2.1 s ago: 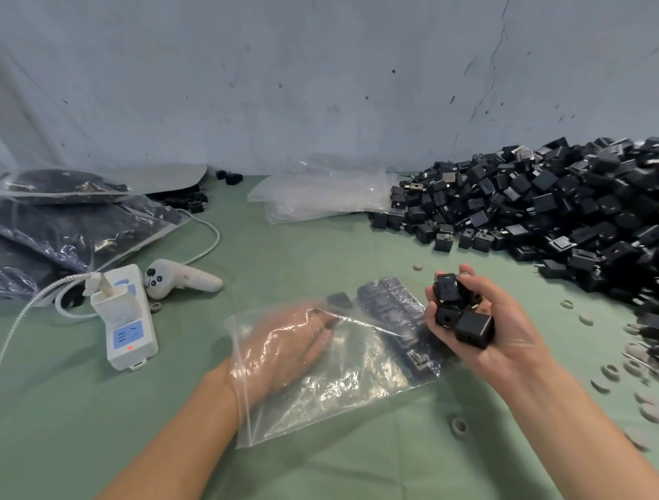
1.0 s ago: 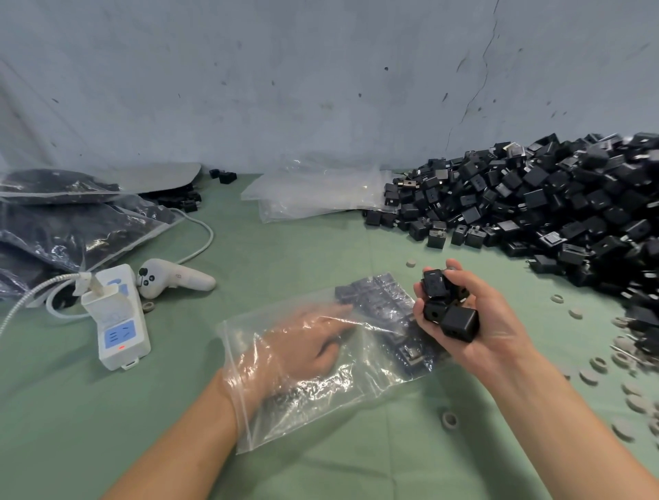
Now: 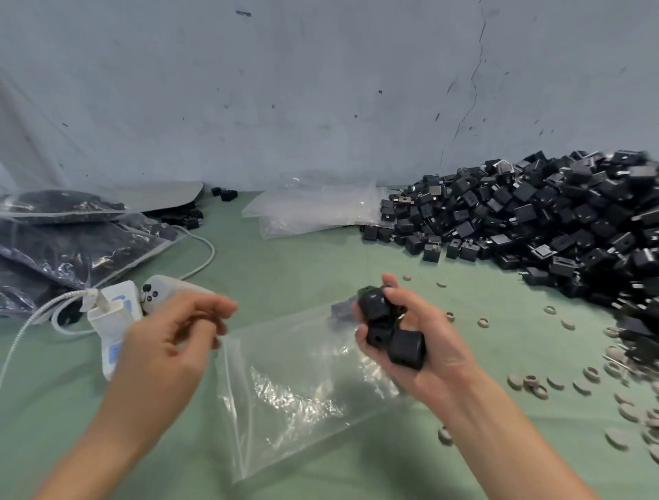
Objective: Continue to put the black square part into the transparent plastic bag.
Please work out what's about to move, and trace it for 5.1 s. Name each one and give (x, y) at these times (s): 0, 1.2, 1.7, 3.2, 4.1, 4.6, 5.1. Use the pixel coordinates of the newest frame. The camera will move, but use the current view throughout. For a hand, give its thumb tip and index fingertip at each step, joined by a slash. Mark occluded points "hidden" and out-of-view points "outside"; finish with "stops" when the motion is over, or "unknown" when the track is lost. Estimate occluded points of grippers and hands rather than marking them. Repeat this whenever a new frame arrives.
black square charger: (373, 303) (203, 376) (271, 359) (352, 322) hidden hidden hidden
black square charger: (380, 334) (379, 335) (379, 338) (423, 314) (370, 329) (338, 301) (201, 375)
black square charger: (395, 308) (388, 309) (386, 310) (437, 294) (385, 308) (399, 312) (419, 311)
black square charger: (407, 348) (405, 348) (405, 351) (447, 325) (397, 346) (394, 333) (413, 331)
left hand: (209, 322)/(236, 311) (201, 381)/(207, 359) (272, 374)/(283, 363) (352, 356)/(356, 343) (369, 342)/(382, 318) (355, 326)/(335, 285) (228, 388)/(219, 372)
right hand: (376, 295)/(375, 277) (378, 297)/(378, 283) (377, 300)/(375, 284) (425, 281)/(428, 273) (372, 293)/(372, 288) (386, 298)/(388, 291) (407, 295)/(410, 291)

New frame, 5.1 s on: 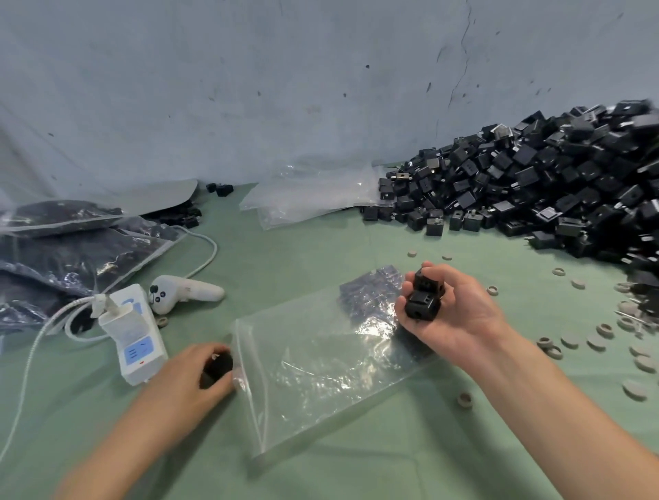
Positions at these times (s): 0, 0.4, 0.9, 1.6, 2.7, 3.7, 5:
black square charger: (217, 368) (284, 361) (300, 359) (334, 348) (367, 320) hidden hidden
black square charger: (427, 285) (426, 286) (430, 283) (434, 280) (441, 271) (351, 306) (292, 358)
black square charger: (422, 305) (421, 307) (424, 305) (428, 300) (433, 297) (374, 348) (425, 280)
left hand: (245, 377)/(235, 363) (258, 356)/(263, 342) (298, 366)/(306, 358) (320, 360)/(327, 350) (325, 323)/(336, 320) (357, 340)/(343, 301) (293, 372)/(292, 349)
right hand: (414, 270)/(416, 266) (412, 273)/(416, 270) (414, 271)/(418, 268) (421, 267)/(424, 264) (441, 252)/(427, 263) (359, 268)/(328, 302) (414, 275)/(420, 260)

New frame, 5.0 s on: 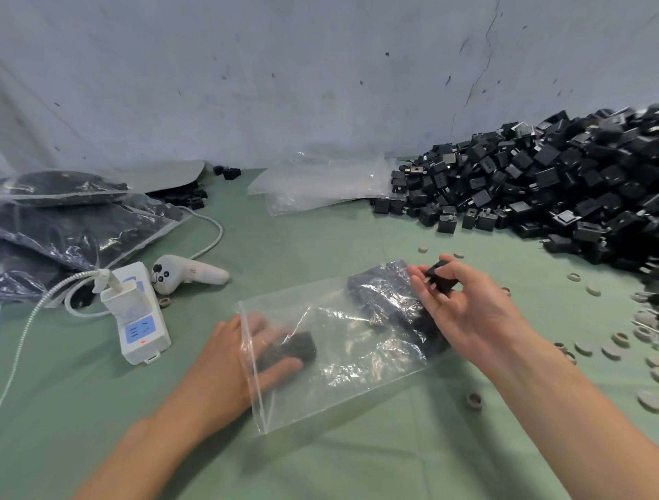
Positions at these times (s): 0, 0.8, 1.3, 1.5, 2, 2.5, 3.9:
black square charger: (299, 347) (368, 343) (394, 332) (396, 327) (395, 325) hidden hidden
black square charger: (441, 276) (442, 266) (447, 268) (446, 268) (443, 265) (420, 269) (261, 363)
left hand: (300, 362)/(299, 338) (355, 358)/(360, 329) (393, 347)/(386, 328) (393, 341)/(380, 329) (374, 323)/(362, 331) (227, 290)/(232, 290) (258, 360)/(238, 379)
right hand: (429, 270)/(436, 255) (436, 255)/(438, 251) (440, 256)/(443, 251) (440, 256)/(443, 251) (440, 250)/(431, 253) (410, 265)/(410, 257) (428, 287)/(414, 273)

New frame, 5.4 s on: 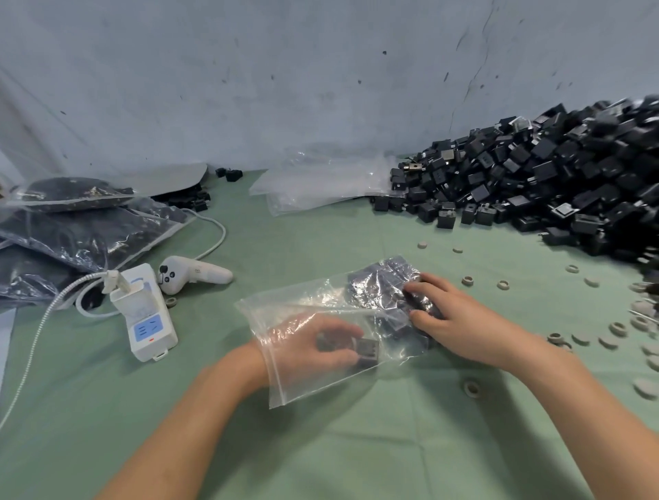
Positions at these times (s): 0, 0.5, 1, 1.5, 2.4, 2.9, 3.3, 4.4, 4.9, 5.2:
black square charger: (366, 350) (377, 348) (393, 347) (405, 344) hidden hidden hidden hidden hidden hidden
left hand: (355, 352)/(367, 336) (372, 348)/(382, 335) (389, 346)/(388, 336) (399, 349)/(382, 345) (275, 340)/(276, 357) (258, 343)/(265, 324) (255, 341)/(267, 321) (427, 293)/(414, 255) (449, 290)/(424, 262) (458, 279)/(432, 255)
right hand: (409, 311)/(399, 284) (407, 325)/(396, 286) (407, 325)/(396, 286) (408, 306)/(395, 290) (389, 310)/(380, 287) (389, 311)/(380, 286) (389, 312)/(380, 288) (449, 276)/(448, 259) (472, 268)/(469, 254) (486, 273)/(481, 262)

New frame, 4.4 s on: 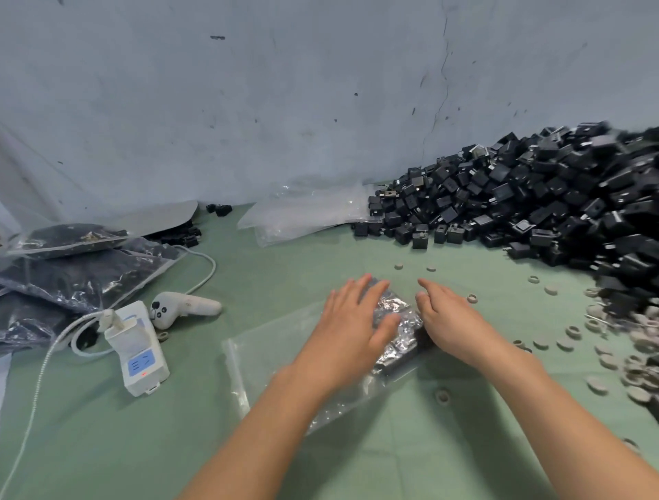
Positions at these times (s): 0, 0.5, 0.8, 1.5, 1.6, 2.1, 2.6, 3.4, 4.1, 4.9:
transparent zip bag: (321, 361) (320, 357) (328, 349) (339, 348) stops
handful of black square chargers: hidden hidden hidden hidden hidden hidden (467, 236) (466, 267) (486, 278) (496, 277)
left hand: (396, 311)/(384, 276) (422, 306)/(400, 282) (430, 295)/(407, 274) (420, 260)/(410, 248) (431, 251)/(419, 236) (477, 237)/(441, 220) (490, 243)/(479, 223) (478, 224)/(487, 238) (377, 188)/(392, 186) (430, 244)/(431, 230)
right hand: (420, 293)/(420, 278) (440, 285)/(439, 272) (453, 289)/(450, 279) (486, 271)/(482, 256) (510, 258)/(504, 254) (538, 275)/(519, 270) (537, 275)/(521, 267) (493, 252)/(469, 243) (493, 261)/(487, 251) (493, 250)/(483, 249)

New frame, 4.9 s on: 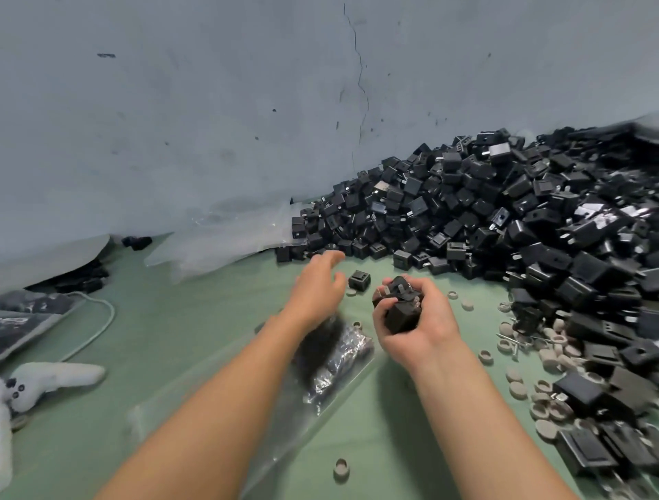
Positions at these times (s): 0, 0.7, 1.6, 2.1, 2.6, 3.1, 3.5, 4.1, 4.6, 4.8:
transparent zip bag: (257, 407) (257, 407) (268, 394) (252, 399) (261, 399) (262, 398) (256, 408) (234, 416) stops
handful of black square chargers: (399, 306) (362, 339) (365, 396) (354, 331) (392, 323) (400, 329) (404, 329) (367, 315) (261, 358) (203, 413)
black square charger: (359, 280) (134, 336) (119, 476) (158, 442) (199, 391) (222, 368) (235, 351) (241, 350) (241, 350) hidden
black square charger: hidden hidden hidden hidden (380, 302) (390, 305) (391, 305) (355, 293) (235, 315) (160, 358)
left hand: (340, 272)/(343, 255) (140, 312)/(155, 319) (163, 453)/(159, 462) (159, 459)/(163, 458) (212, 427)/(223, 406) (235, 394)/(244, 375) (237, 378)/(247, 353) (215, 396)/(237, 379) (109, 398)/(127, 374) (167, 366)/(162, 337)
right hand: (394, 277)/(385, 277) (351, 304)/(343, 308) (350, 353)/(342, 352) (339, 301)/(334, 301) (382, 293)/(378, 288) (396, 297)/(390, 290) (397, 298)/(390, 290) (357, 288)/(354, 281) (235, 307)/(230, 301) (160, 357)/(165, 341)

